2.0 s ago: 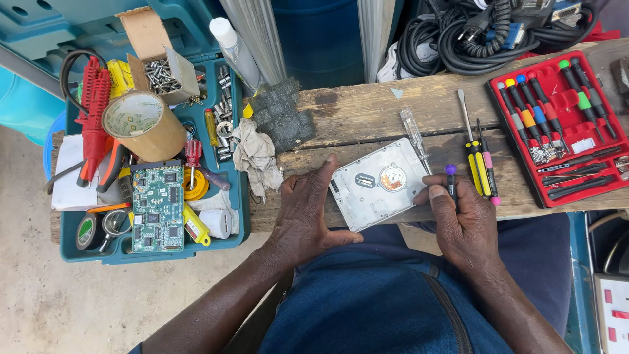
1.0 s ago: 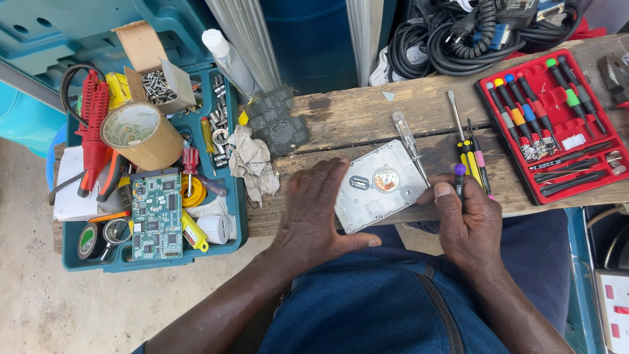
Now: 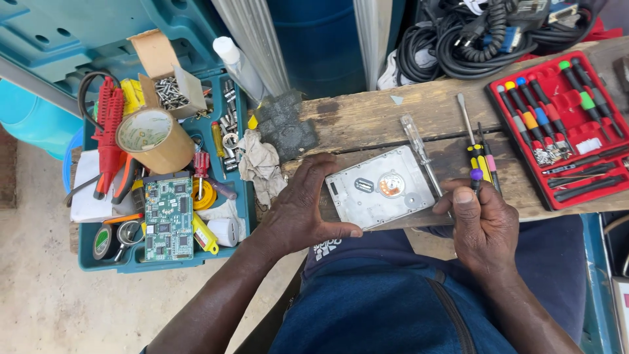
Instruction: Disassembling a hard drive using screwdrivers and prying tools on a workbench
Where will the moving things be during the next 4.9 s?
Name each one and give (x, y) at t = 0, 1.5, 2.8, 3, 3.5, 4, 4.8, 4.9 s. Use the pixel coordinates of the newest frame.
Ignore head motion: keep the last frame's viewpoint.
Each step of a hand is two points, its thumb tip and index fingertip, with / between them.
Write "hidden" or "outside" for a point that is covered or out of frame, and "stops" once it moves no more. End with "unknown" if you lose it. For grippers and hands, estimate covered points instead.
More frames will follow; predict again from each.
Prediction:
silver hard drive: (379, 188) (352, 139) (367, 179) (367, 179) (379, 177) (377, 166) stops
purple-capped precision screwdriver: (477, 183) (475, 194) (495, 179) (486, 198) (457, 216) (479, 217) (620, 113) (612, 102)
left hand: (358, 238)/(338, 166) (346, 144)/(330, 129) (353, 147)/(347, 154) (352, 154)/(346, 147) (379, 219)/(378, 149) (379, 186)/(377, 146) stops
right hand: (463, 188)/(445, 188) (467, 190)/(444, 189) (483, 174)/(484, 173) (482, 195)/(468, 186) (453, 223)/(437, 201) (465, 219)/(462, 198) (617, 117)/(622, 96) (621, 111)/(616, 88)

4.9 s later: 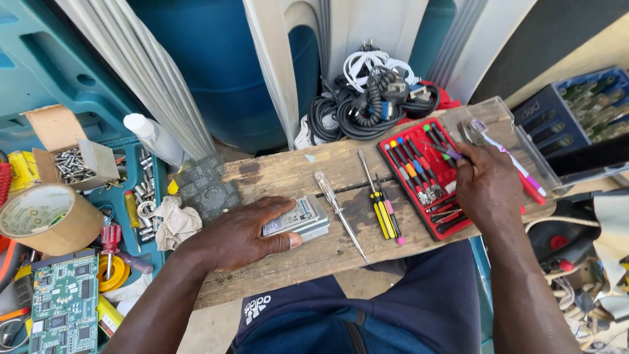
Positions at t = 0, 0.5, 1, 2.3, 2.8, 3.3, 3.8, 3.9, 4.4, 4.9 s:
silver hard drive: (296, 220) (293, 218) (294, 219) (305, 229) (289, 225) (273, 235) (276, 239) (279, 231) (285, 231) (295, 231)
purple-capped precision screwdriver: (457, 155) (443, 166) hidden (441, 158) stops
clear-handled tester screwdriver: (338, 211) (338, 211) (338, 211) (391, 215) (393, 250) (380, 269) (382, 250) (378, 250) (312, 237) (323, 229)
left hand: (295, 238)/(295, 199) (294, 238)/(290, 200) (296, 239)/(292, 201) (308, 268)/(296, 205) (300, 266)/(276, 187) (287, 278)/(267, 197) (276, 218)/(240, 169) (274, 208)/(252, 176) (260, 197)/(289, 219) (255, 201)/(286, 234)
right hand: (465, 161)/(459, 145) (448, 146)/(439, 163) (431, 150)/(426, 155) (383, 230)/(378, 209) (382, 265)/(385, 244) (405, 283)/(373, 254) (408, 276)/(385, 247) (402, 278)/(375, 242) (300, 285)/(304, 251) (313, 275)/(315, 235)

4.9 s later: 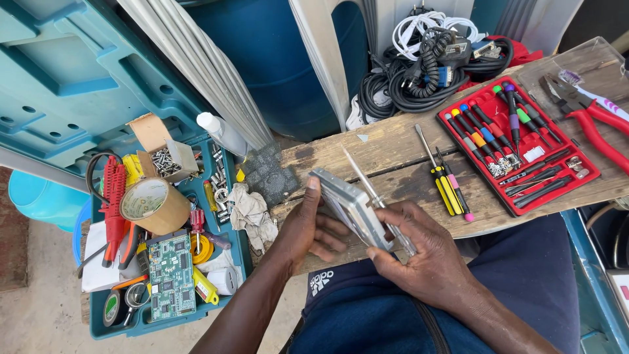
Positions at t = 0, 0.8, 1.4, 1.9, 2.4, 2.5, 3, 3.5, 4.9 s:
silver hard drive: (352, 208) (345, 220) (344, 221) (353, 224) (342, 206) (342, 205) (349, 212) (358, 227) (364, 251)
clear-handled tester screwdriver: (379, 205) (431, 229) (445, 265) (455, 269) (439, 277) (435, 278) (439, 283) (453, 296) (451, 304)
left hand: (311, 181)/(344, 213) (365, 263)/(343, 175) (363, 264)/(343, 178) (370, 267)/(354, 177) (369, 240)/(324, 167) (369, 236)/(323, 166) (378, 236)/(323, 177) (390, 266)/(327, 183) (377, 257)/(353, 258)
right hand: (372, 251)/(372, 212) (444, 251)/(429, 211) (463, 279)/(437, 250) (473, 278)/(444, 255) (454, 294)/(422, 255) (452, 293)/(420, 254) (458, 299)/(426, 258) (465, 314)/(428, 271) (478, 324)/(437, 285)

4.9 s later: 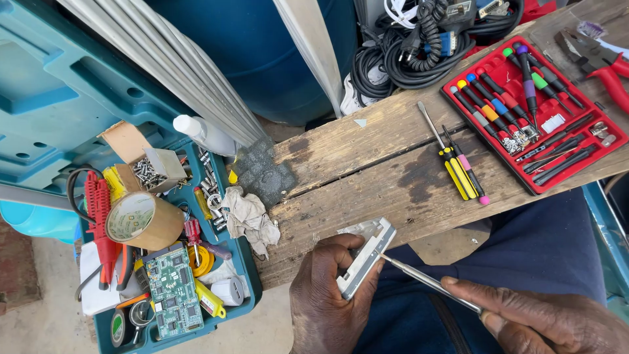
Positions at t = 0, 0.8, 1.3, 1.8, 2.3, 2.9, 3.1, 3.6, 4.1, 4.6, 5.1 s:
silver hard drive: (365, 256) (361, 252) (351, 247) (350, 247) (340, 243) (352, 249) (346, 246) (353, 253) (346, 248) (345, 264) (360, 257)
clear-handled tester screwdriver: (462, 300) (451, 306) (436, 300) (444, 290) (428, 287) (455, 276) (447, 297) (451, 297) (439, 294) (404, 258) (413, 234)
left hand: (379, 261)/(352, 266) (374, 257)/(350, 263) (365, 252)/(338, 260) (362, 253)/(334, 259) (354, 249)/(327, 254) (364, 260)/(336, 257) (359, 254)/(332, 256) (365, 260)/(341, 261) (360, 256)/(337, 254) (413, 285)/(412, 282) (373, 265)/(347, 265)
right hand: (492, 317)/(446, 278) (477, 328)/(443, 277) (450, 317)/(421, 273) (462, 310)/(422, 260) (445, 306)/(412, 254) (472, 293)/(433, 247) (460, 312)/(423, 267) (471, 316)/(427, 271) (462, 310)/(415, 266) (422, 285)/(398, 249) (403, 248)/(400, 240)

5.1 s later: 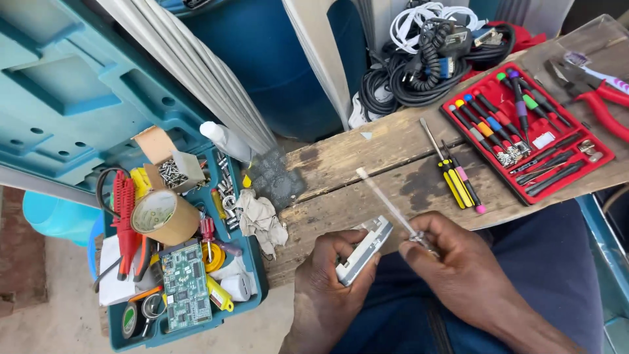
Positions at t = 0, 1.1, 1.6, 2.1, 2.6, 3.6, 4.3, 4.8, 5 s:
silver hard drive: (364, 251) (376, 260) (372, 256) (358, 253) (353, 249) (354, 247) (356, 245) (362, 250) (355, 247)
clear-handled tester screwdriver: (413, 234) (392, 244) (443, 201) (436, 204) (433, 224) (441, 272) (439, 271) (455, 251) (446, 254)
left hand: (376, 259)/(352, 257) (387, 267)/(366, 266) (379, 267)/(359, 262) (370, 261)/(347, 258) (366, 257)/(340, 255) (368, 255)/(343, 246) (370, 253)/(347, 245) (375, 258)/(353, 250) (369, 257)/(343, 221)
right hand: (404, 246)/(401, 239) (400, 261)/(399, 247) (429, 218)/(430, 223) (417, 208)/(453, 236) (420, 233)/(425, 220) (455, 287)/(422, 252) (451, 285)/(419, 249) (461, 263)/(446, 251) (457, 264)/(430, 229)

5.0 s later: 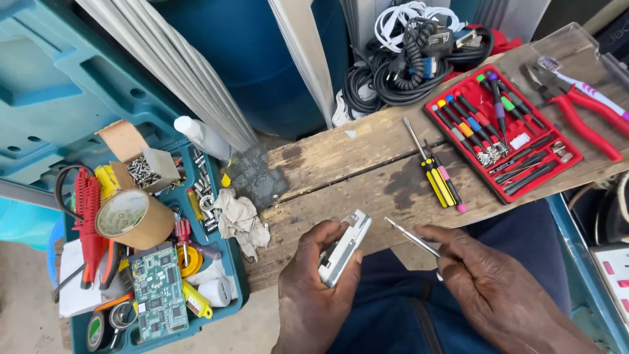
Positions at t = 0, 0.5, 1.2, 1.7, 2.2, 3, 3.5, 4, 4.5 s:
silver hard drive: (345, 248) (349, 256) (347, 264) (347, 262) (345, 259) (372, 256) (372, 258) (369, 254) (350, 247)
clear-handled tester screwdriver: (434, 253) (406, 259) (397, 254) (402, 255) (397, 257) (420, 268) (402, 266) (431, 244) (406, 234)
left hand: (359, 258)/(332, 221) (360, 264)/(356, 239) (358, 276)/(354, 253) (359, 276)/(354, 253) (358, 270)/(355, 249) (383, 264)/(374, 243) (385, 269)/(373, 245) (378, 262)/(368, 241) (363, 253)/(350, 226)
right hand: (445, 262)/(417, 228) (422, 266)/(390, 246) (412, 256)/(384, 251) (416, 254)/(389, 251) (410, 262)/(382, 247) (402, 272)/(387, 261) (385, 263)/(399, 265) (404, 249)/(423, 250) (417, 237)/(421, 250)

